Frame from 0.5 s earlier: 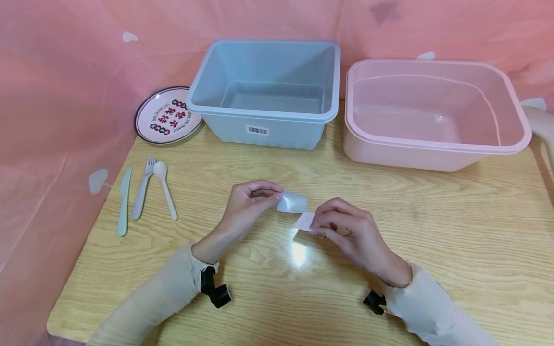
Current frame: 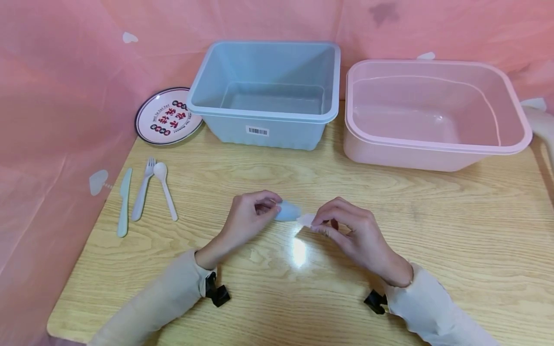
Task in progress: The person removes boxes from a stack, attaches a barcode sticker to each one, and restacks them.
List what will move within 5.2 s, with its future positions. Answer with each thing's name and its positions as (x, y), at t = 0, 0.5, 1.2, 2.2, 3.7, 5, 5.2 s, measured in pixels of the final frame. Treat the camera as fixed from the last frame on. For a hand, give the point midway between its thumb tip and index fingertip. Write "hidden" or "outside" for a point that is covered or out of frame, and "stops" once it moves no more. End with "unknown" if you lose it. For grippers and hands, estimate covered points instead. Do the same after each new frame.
white barcode sticker: (306, 220) (306, 221) (309, 222) (336, 201) (415, 162) (412, 156) (414, 156)
left hand: (290, 206) (284, 206) (315, 219) (331, 199) (414, 163) (403, 163) (404, 165)
right hand: (322, 229) (324, 227) (325, 219) (359, 209) (436, 168) (437, 159) (438, 161)

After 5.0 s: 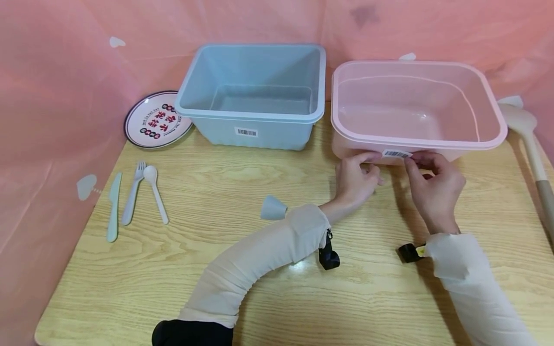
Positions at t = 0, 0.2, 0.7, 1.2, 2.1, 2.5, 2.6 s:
left hand: (388, 160) (389, 162) (400, 163) (398, 162) (376, 185) (306, 155) unknown
right hand: (419, 156) (421, 157) (407, 160) (408, 160) (395, 173) (428, 156) unknown

